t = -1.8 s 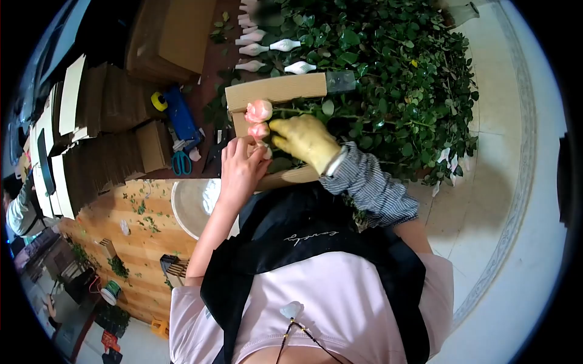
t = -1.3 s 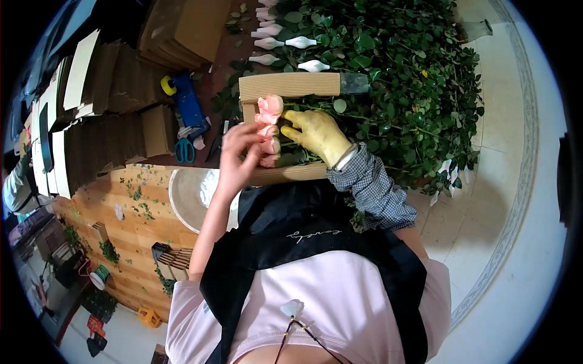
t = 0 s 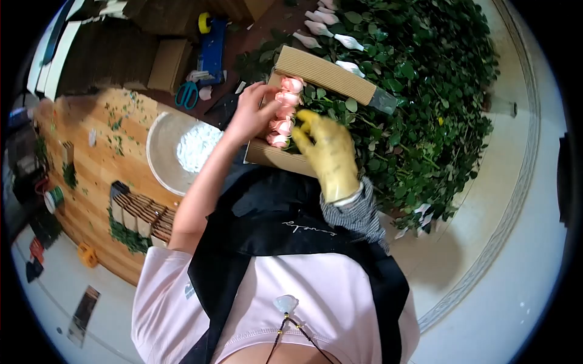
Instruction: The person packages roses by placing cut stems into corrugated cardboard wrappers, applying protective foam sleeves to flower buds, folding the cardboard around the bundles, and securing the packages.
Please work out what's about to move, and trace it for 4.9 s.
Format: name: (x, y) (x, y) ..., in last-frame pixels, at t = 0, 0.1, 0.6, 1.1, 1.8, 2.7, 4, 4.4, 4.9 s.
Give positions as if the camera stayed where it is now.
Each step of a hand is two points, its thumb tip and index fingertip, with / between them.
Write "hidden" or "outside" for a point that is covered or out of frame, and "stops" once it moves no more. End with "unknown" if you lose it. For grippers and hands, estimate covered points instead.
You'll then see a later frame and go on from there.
pink rose bundle in corrugated cardboard wrapper: (321, 114) (318, 112) (309, 114) (318, 120) (324, 126) (324, 123) (318, 125) (306, 120) (291, 111)
small cardboard divider: (169, 66) (169, 66) (169, 55) (169, 55) (295, 104) (292, 116) hidden hidden hidden
left hand: (279, 103)/(273, 92) (251, 99)/(250, 93) (170, 69)/(161, 59) (164, 64)/(157, 54) (293, 144)/(308, 105) (289, 136)/(302, 105) (281, 129)/(296, 93) (281, 131)/(279, 106) (232, 121)/(218, 97)
right hand: (294, 130)/(302, 117) (286, 135)/(293, 126) (284, 143)/(292, 127) (282, 141)/(293, 130) (296, 121)/(304, 119) (300, 166)/(308, 157) (320, 124)/(323, 102) (307, 121)/(302, 91) (292, 122)/(283, 101)

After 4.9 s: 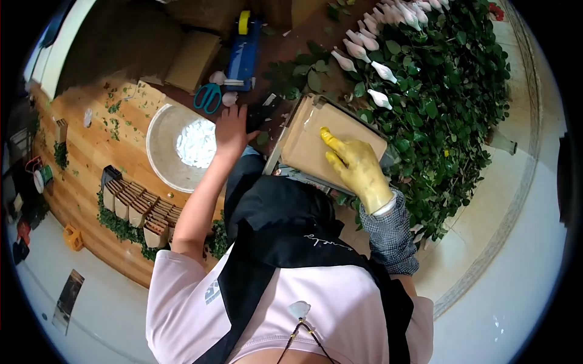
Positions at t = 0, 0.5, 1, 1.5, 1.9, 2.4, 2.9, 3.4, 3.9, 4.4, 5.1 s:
pink rose bundle in corrugated cardboard wrapper: (332, 146) (338, 139) (335, 144) (326, 145) (327, 143) (338, 141) (363, 159) (347, 155) (344, 150) (339, 148) (339, 148)
black stapler: (259, 113) (288, 137) (286, 142) (263, 165) (256, 149) (279, 114) (280, 118) (366, 193) (361, 176) (393, 202) (258, 110)
left hand: (255, 133)/(244, 106) (273, 164)/(272, 120) (272, 157)/(275, 135) (245, 163)/(260, 145) (235, 143)/(257, 129) (288, 100)/(288, 114) (291, 150)/(277, 115) (341, 169)/(352, 152) (342, 168)/(350, 155) (320, 176)/(324, 170) (252, 127)/(244, 101)
right hand: (329, 155)/(324, 133) (331, 153)/(326, 132) (332, 152)/(326, 134) (329, 151)/(324, 134) (330, 151)/(326, 134) (331, 150)/(326, 134) (328, 199)/(339, 165) (369, 217)/(374, 214) (358, 205)/(353, 196) (395, 224)/(380, 210) (248, 60)/(259, 58)

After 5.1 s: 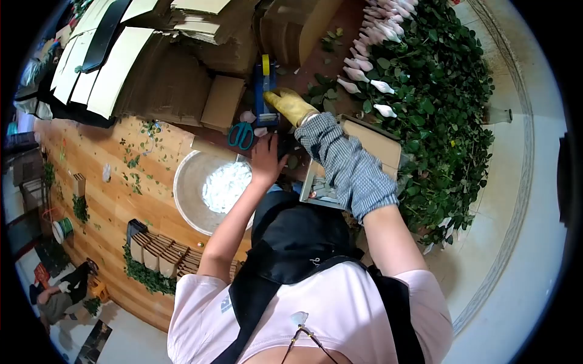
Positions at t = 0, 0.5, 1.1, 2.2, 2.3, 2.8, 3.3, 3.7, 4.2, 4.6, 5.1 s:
pink rose bundle in corrugated cardboard wrapper: (372, 150) (372, 150) (372, 150) (372, 150) (372, 150) (365, 159) (337, 154) (339, 151) (481, 226) (485, 238) (461, 246)
strip of clear tape: hidden (257, 161) (290, 140) (411, 172) (426, 182) (417, 174) hidden hidden hidden hidden hidden
left hand: (284, 156)/(275, 134) (258, 169)/(254, 157) (260, 168)/(262, 162) (411, 132)/(408, 133) (440, 143)/(437, 143) (388, 190)/(410, 157) (399, 184)/(412, 169) (332, 165)/(324, 168) (439, 236)/(464, 219) (444, 223)/(459, 177) (378, 186)/(384, 143)
right hand: (273, 96)/(280, 95) (269, 146)/(267, 148) (336, 119)/(325, 118) (412, 201)/(403, 205) (432, 193)/(421, 198) (427, 190)/(418, 195) (353, 187)/(350, 188) (380, 199)/(371, 190) (496, 236)/(494, 193) (493, 262)/(501, 219) (478, 205)/(475, 158)

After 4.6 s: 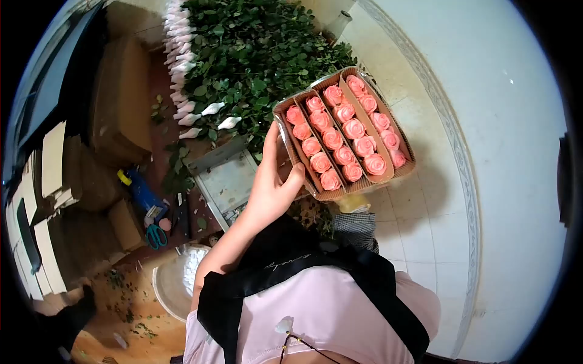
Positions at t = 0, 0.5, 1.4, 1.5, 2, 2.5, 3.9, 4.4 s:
pink rose bundle in corrugated cardboard wrapper: (344, 135) (329, 149) (213, 347) (216, 356) outside outside hidden hidden
left hand: (301, 164)/(278, 119) (220, 198)/(195, 167) outside outside outside (238, 320)/(239, 317) (157, 252)/(161, 252) outside
right hand: (384, 139)/(354, 99) (295, 124)/(265, 94) outside outside/(208, 362) (240, 289)/(235, 281) (232, 318)/(220, 308) (238, 181)/(232, 166) (198, 264)/(180, 253)

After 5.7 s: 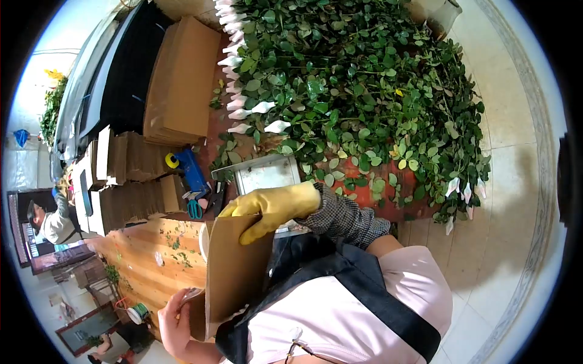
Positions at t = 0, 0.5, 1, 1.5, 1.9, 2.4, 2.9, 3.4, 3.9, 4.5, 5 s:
corrugated cardboard wrapper sheet: (235, 268) (236, 224) (251, 190) (274, 203) (267, 189) (265, 188) (272, 188) (284, 193) (278, 194) (269, 195) (269, 190)
small cardboard divider: (170, 194) (170, 194) (170, 194) (170, 194) (170, 194) (170, 194) (168, 191) (164, 196) (263, 188) (253, 185) (255, 184)
left hand: (184, 306)/(183, 291) (193, 216)/(194, 207) (259, 196)/(256, 190) (271, 205)/(267, 181) (268, 195)/(267, 176) (266, 200)/(267, 180) (166, 198)/(164, 197) (169, 205)/(149, 201) (256, 185)/(257, 185) (263, 193)/(261, 186) (264, 199)/(260, 189)
right hand: (246, 247)/(235, 245) (263, 220)/(253, 207) (231, 205)/(225, 201) (245, 168)/(253, 165) (214, 220)/(199, 201) (250, 203)/(241, 180) (266, 187)/(271, 170) (290, 202)/(276, 171) (282, 194)/(271, 175) (261, 190)/(257, 180) (280, 179)/(265, 163)

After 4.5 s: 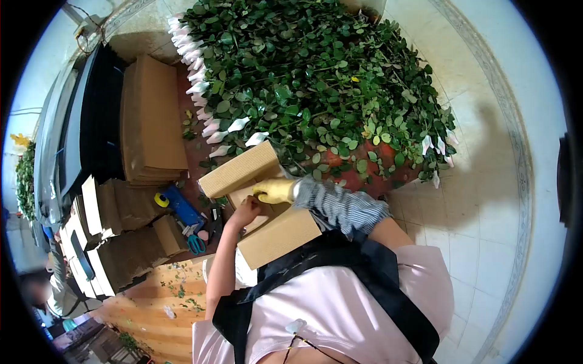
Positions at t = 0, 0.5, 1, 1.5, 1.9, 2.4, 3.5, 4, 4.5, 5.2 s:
rose stem with white foam sleeve: (305, 96) (305, 96) (294, 68) (318, 189) (316, 189) stops
rose stem with white foam sleeve: (321, 115) (321, 115) (321, 115) (321, 115) (316, 119) (308, 133) (293, 136) (293, 136) hidden hidden
rose stem with white foam sleeve: hidden hidden hidden hidden hidden (275, 110) (281, 101) (278, 74) (288, 121) (287, 123)
left hand: (259, 207)/(255, 200) (263, 211)/(255, 204) (262, 210)/(256, 203) (263, 215)/(264, 207) stops
right hand: (259, 201)/(252, 194) (286, 174)/(266, 165) (311, 61)/(305, 58) (329, 182)/(327, 180) (313, 126)/(313, 126) (311, 139)/(304, 132) (291, 113)/(284, 97) (294, 79)/(282, 67) (304, 132)/(293, 117) (290, 133)/(284, 129)

